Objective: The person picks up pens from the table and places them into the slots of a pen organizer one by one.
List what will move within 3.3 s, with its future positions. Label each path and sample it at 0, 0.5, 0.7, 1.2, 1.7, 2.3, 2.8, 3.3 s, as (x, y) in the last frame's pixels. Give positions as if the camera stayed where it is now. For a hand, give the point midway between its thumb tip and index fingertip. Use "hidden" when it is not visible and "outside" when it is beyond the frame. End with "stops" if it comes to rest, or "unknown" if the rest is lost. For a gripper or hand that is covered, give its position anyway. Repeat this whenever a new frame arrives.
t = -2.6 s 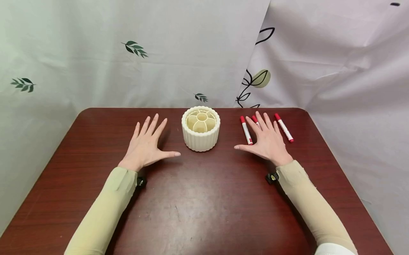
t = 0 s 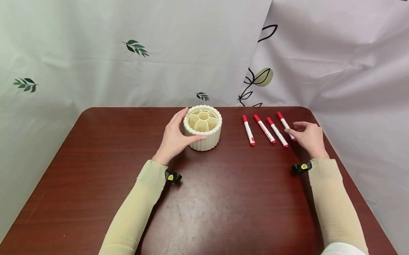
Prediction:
white marker with red cap: (286, 125) (286, 125) (286, 125) (288, 122) (282, 118) (274, 124) (260, 107) (240, 93)
right hand: (290, 127) (290, 133) (291, 133) (293, 130) (289, 124) (279, 119) (268, 99) (248, 81)

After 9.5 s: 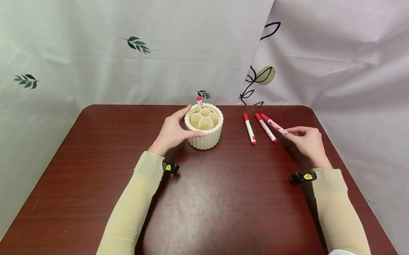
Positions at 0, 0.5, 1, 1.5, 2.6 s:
white marker with red cap: (275, 126) (271, 125) (265, 121) (254, 113) (234, 83)
right hand: (285, 132) (281, 127) (274, 121) (265, 110) (239, 69)

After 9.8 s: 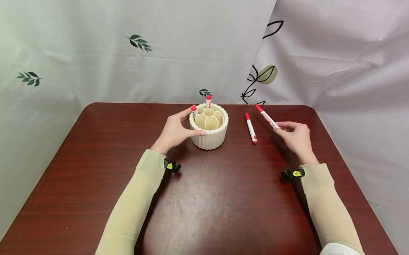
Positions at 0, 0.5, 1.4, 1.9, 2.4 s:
white marker with red cap: (269, 119) (265, 117) (256, 105) (251, 90) (237, 81)
right hand: (275, 126) (274, 118) (266, 98) (257, 76) (243, 66)

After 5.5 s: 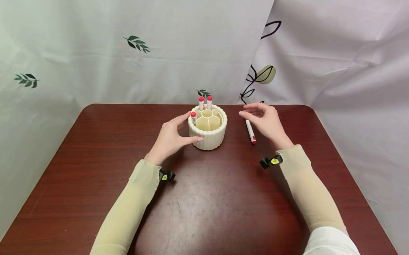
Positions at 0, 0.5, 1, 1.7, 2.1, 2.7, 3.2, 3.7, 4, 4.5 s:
white marker with red cap: (251, 130) (251, 130) (251, 130) (247, 128) (246, 127) (247, 121) (253, 112) (251, 108) (251, 102) (245, 91)
right hand: (240, 110) (251, 118) (255, 127) (248, 134) (249, 136) (253, 130) (260, 118) (260, 108) (261, 99) (254, 86)

